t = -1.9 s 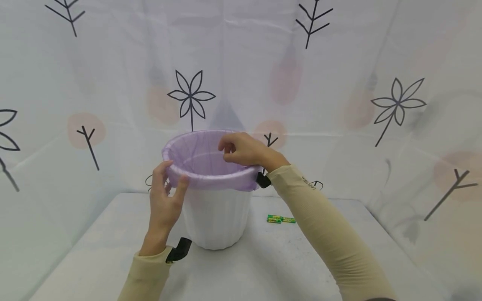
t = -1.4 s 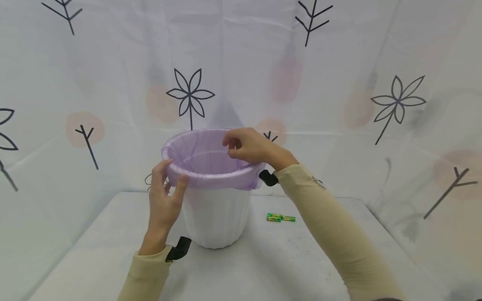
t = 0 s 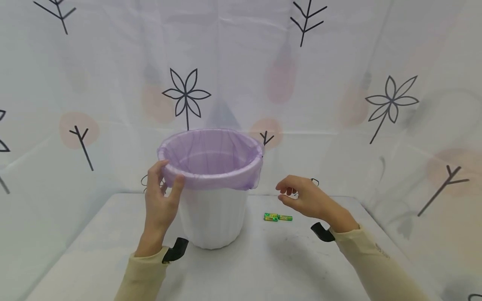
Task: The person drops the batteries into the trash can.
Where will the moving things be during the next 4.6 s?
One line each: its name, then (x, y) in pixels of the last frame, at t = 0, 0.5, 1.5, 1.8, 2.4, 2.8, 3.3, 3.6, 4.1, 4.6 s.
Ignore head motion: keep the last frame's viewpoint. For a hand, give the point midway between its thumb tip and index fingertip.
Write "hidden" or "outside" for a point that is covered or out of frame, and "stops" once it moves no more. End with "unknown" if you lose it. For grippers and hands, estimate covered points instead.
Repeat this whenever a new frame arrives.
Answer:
right hand: (286, 196) (285, 214) (276, 220) (276, 221) (277, 223) (276, 225) (276, 226) (276, 226) (278, 224) (283, 219)

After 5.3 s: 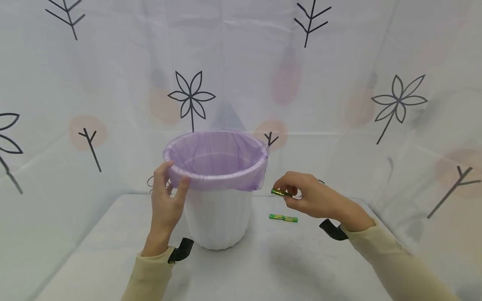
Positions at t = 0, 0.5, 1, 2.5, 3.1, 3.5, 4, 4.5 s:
green and yellow battery: (281, 193) (265, 169) (243, 152) (226, 153) hidden hidden hidden hidden
right hand: (289, 196) (273, 171) (251, 154) (233, 155) (233, 154) (234, 152) (255, 150) (283, 164)

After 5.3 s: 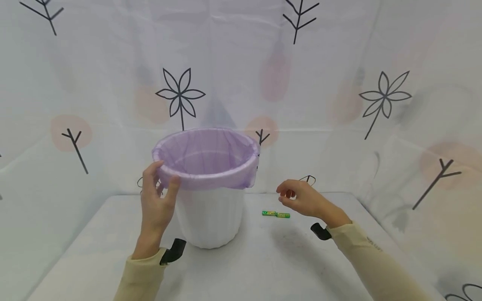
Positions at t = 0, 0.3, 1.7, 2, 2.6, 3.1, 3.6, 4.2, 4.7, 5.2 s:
green and yellow battery: (283, 215) (283, 215) (282, 215) (282, 216) (282, 220) (283, 220) (284, 221) (284, 211) (282, 199) (278, 178)
right hand: (286, 198) (284, 207) (287, 217) (287, 219) (287, 221) (288, 222) (288, 222) (288, 214) (285, 202) (281, 181)

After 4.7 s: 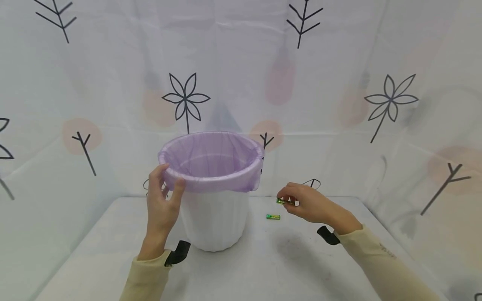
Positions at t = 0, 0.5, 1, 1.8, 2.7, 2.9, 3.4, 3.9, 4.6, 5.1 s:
green and yellow battery: (285, 201) (280, 181) (260, 157) (228, 151) (221, 157) (223, 168) hidden hidden hidden hidden
right hand: (289, 205) (284, 184) (264, 159) (232, 152) (226, 159) (226, 157) (238, 147) (268, 147) (279, 182) (279, 202)

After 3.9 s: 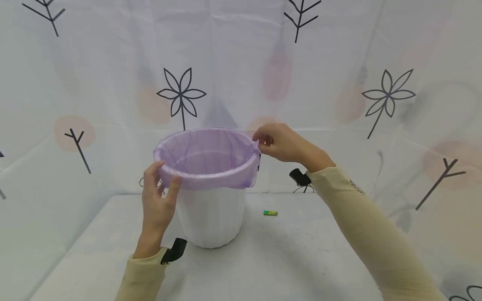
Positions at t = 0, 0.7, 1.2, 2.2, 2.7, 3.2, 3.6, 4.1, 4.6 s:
right hand: (266, 144) (277, 179) (276, 199) (276, 212) (275, 216) (275, 216) (275, 214) (275, 215) (280, 210)

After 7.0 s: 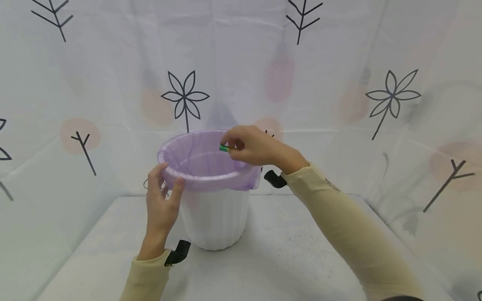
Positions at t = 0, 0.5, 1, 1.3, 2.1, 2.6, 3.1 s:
green and yellow battery: (227, 150) (219, 151) (215, 155) (215, 156) hidden hidden hidden
right hand: (234, 150) (227, 152) (223, 157) (223, 158) (223, 156) (224, 155) (230, 149)

